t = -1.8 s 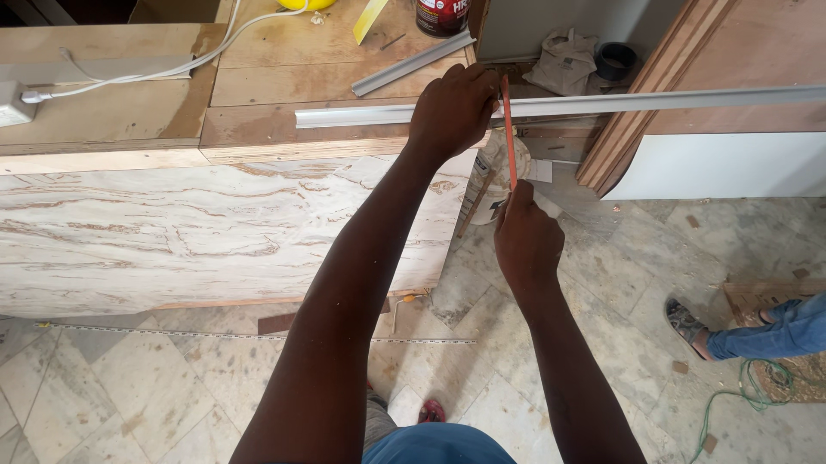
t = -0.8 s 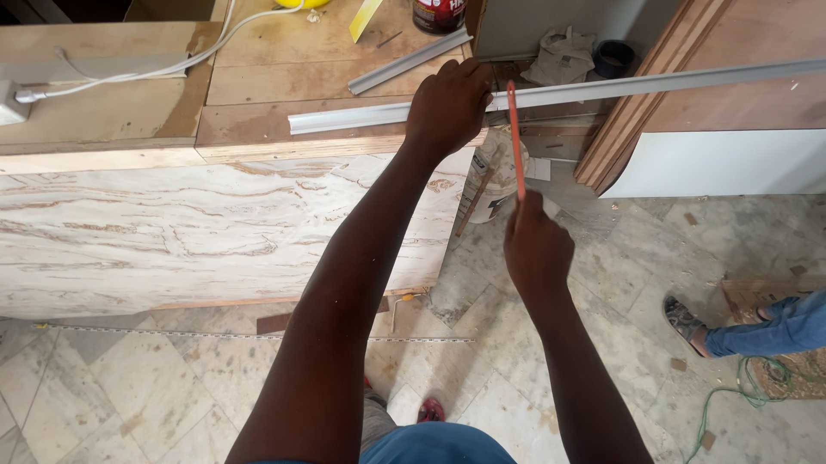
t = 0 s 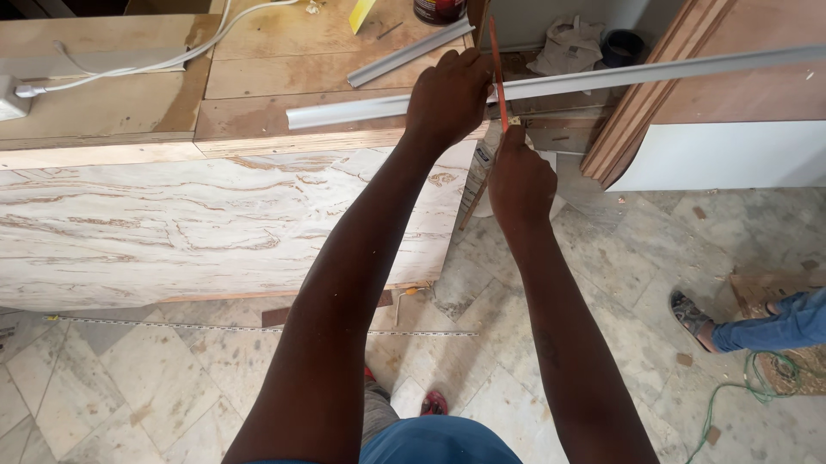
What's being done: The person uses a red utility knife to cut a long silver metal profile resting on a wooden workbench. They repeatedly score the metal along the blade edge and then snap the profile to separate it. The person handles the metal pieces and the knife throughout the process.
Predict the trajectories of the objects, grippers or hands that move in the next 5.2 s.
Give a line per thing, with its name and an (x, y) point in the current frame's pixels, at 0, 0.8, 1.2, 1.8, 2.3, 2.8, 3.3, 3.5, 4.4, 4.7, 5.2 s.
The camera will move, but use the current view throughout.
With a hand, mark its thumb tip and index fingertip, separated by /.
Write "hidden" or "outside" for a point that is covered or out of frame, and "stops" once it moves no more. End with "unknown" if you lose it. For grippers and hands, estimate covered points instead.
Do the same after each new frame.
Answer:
long silver metal profile: (558, 85) (566, 87) (563, 90) (565, 82) (570, 83) (570, 90) (576, 85) (575, 91) (568, 84) stops
red hacksaw blade: (503, 119) (504, 111) (504, 125) (506, 123) (509, 115) (509, 118) (510, 127) (507, 124) (530, 98) (511, 127) (503, 104)
right hand: (502, 144)/(515, 147) (502, 138)/(515, 137) (503, 151)/(516, 149) (501, 148)/(513, 149) (509, 138)/(521, 132) (506, 146)/(521, 143) (505, 147)/(518, 146) (504, 152)/(517, 150) (519, 132)/(533, 136) (506, 154)/(526, 114) (508, 162)/(516, 104)

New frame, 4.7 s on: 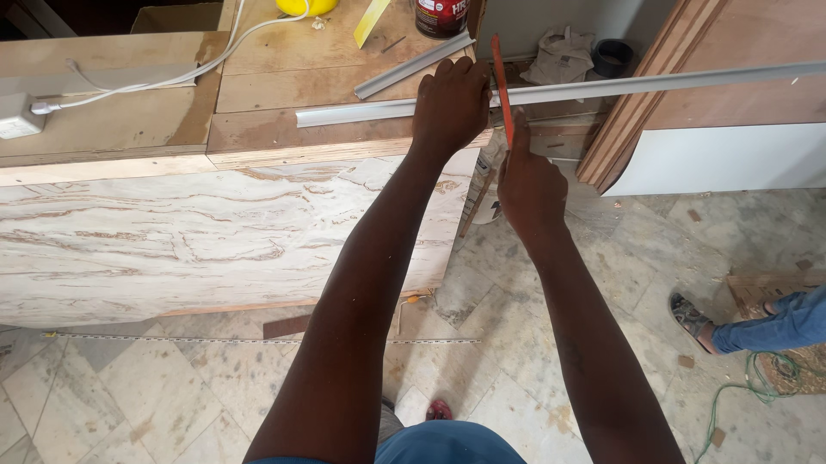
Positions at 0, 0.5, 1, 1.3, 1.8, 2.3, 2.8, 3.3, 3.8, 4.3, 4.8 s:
long silver metal profile: (565, 92) (563, 90) (558, 89) (542, 83) (562, 98) (566, 98) (565, 101) (563, 104) (561, 87) (564, 100) (564, 98)
red hacksaw blade: (510, 131) (502, 110) (500, 116) (493, 114) (510, 165) (524, 137) (513, 132) (504, 120) (504, 150) (526, 182) (520, 167)
left hand: (486, 91)/(481, 81) (484, 95)/(489, 83) (480, 94)/(483, 85) (474, 94)/(475, 79) (481, 110)/(482, 92) (480, 112)/(476, 106) (488, 115)/(475, 110) (484, 111)/(476, 106) (483, 103)/(477, 100) (484, 113)/(478, 100) (485, 112)/(478, 99)
right hand: (506, 158)/(525, 119) (508, 166)/(515, 110) (496, 165)/(512, 115) (498, 173)/(507, 126) (509, 183)/(513, 185) (519, 154)/(517, 157) (510, 142)/(512, 156) (502, 136)/(510, 145) (499, 177)/(509, 181) (522, 208)/(530, 210) (515, 185)/(528, 192)

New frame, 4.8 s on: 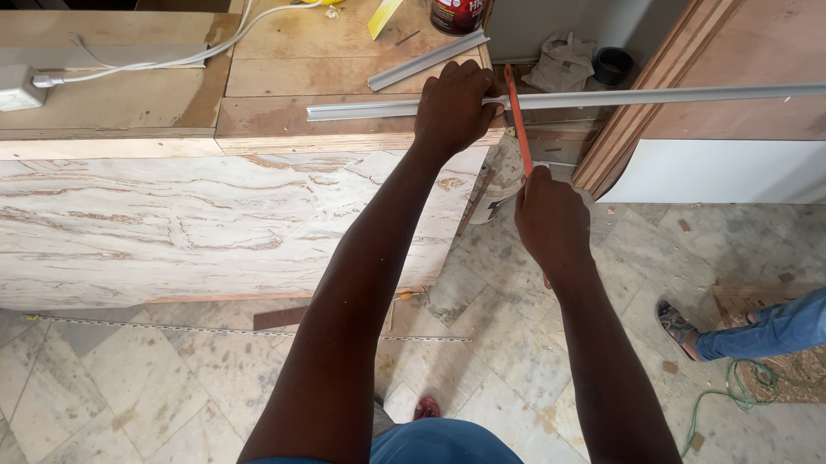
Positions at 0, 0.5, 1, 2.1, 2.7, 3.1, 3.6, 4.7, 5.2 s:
long silver metal profile: (576, 99) (584, 109) (574, 113) (571, 106) (572, 113) (559, 91) (562, 104) stops
red hacksaw blade: (528, 165) (520, 119) (517, 122) (515, 159) (507, 121) (513, 248) (508, 171) (519, 256) (507, 176)
right hand: (522, 183)/(534, 190) (519, 139)/(526, 145) (512, 141)/(518, 158) (508, 177)/(519, 188) (504, 144)/(512, 148) (509, 257)/(518, 259) (499, 195)/(511, 204) (510, 271)/(515, 276) (498, 190)/(509, 203)

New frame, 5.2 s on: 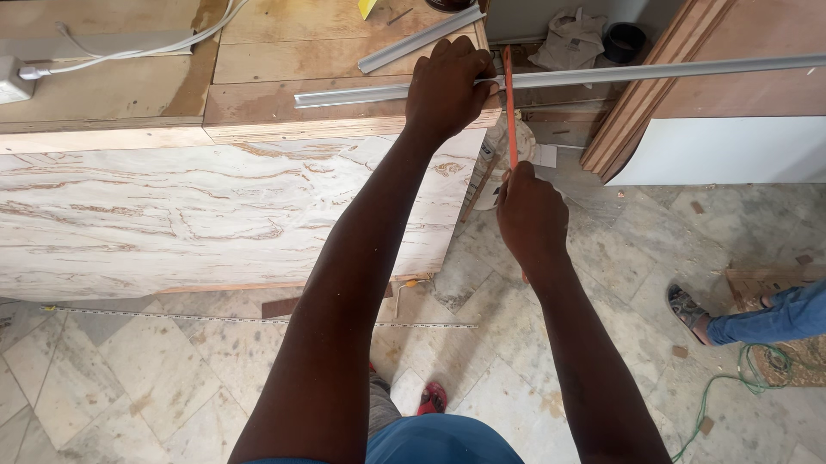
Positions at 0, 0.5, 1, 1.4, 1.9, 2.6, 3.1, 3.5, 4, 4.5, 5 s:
red hacksaw blade: (514, 157) (512, 114) (511, 102) (512, 112) (513, 113) (506, 161) (513, 161) (509, 154) (516, 142) (515, 114) (520, 131)
right hand: (505, 172)/(516, 185) (504, 144)/(515, 150) (503, 132)/(515, 137) (503, 139)/(514, 147) (505, 138)/(516, 145) (498, 176)/(511, 182) (498, 181)/(511, 189) (502, 166)/(515, 173) (502, 162)/(513, 172) (509, 140)/(520, 148) (511, 151)/(522, 159)

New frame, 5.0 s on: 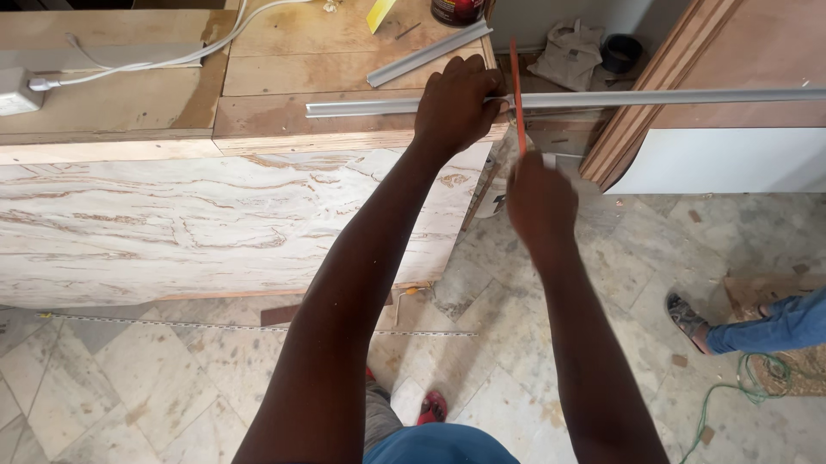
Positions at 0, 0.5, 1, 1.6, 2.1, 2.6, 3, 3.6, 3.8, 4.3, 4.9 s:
long silver metal profile: (577, 99) (568, 98) (569, 97) (572, 99) (573, 101) (573, 103) (574, 99) (580, 108) (580, 90) (581, 94) (560, 110)
red hacksaw blade: (523, 144) (522, 161) (517, 121) (520, 165) (524, 137) (521, 130) (521, 136) (527, 194) (524, 184) (519, 194) (578, 73)
right hand: (513, 164)/(524, 172) (515, 169)/(527, 179) (511, 144)/(520, 150) (513, 179)/(523, 189) (514, 161)/(525, 169) (512, 153)/(522, 163) (510, 166)/(521, 175) (520, 211)/(530, 219) (518, 202)/(526, 214) (517, 216)/(517, 209) (569, 98)/(577, 88)

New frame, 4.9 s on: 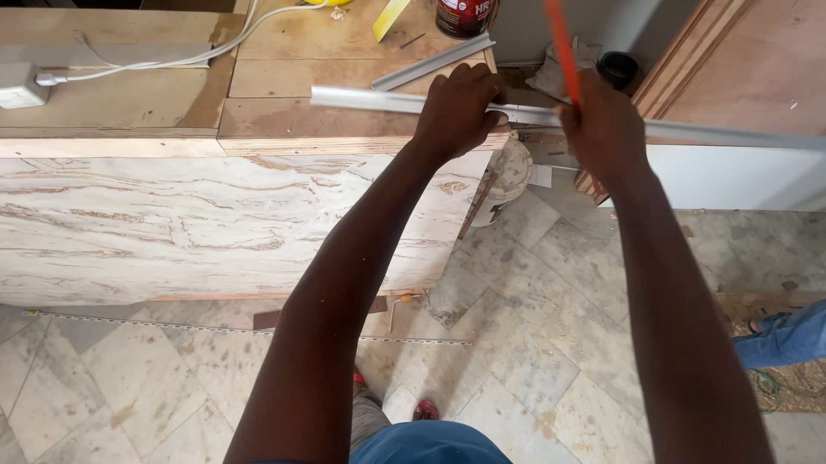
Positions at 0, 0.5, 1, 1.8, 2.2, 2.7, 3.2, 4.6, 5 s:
long silver metal profile: (555, 119) (570, 95) (384, 121) (376, 109) (378, 111) (380, 113) (387, 112) (403, 112) (407, 111)
red hacksaw blade: (572, 82) (599, 31) outside (642, 167) (533, 131) (514, 146) (513, 138) (512, 149) (511, 154)
left hand: (503, 120)/(496, 102) (544, 3)/outside (531, 22)/outside (464, 88)/(483, 81) (480, 105)/(486, 93) (489, 107)/(486, 100) (494, 98)/(491, 87) (499, 103)/(498, 87) (501, 101)/(500, 85)
right hand: (564, 107)/(571, 97) (571, 58)/(580, 63) outside (616, 173)/(611, 163) (531, 155)/(549, 116) (516, 180)/(527, 135) (510, 199)/(525, 150) (501, 169)/(511, 173) (503, 171)/(514, 183)

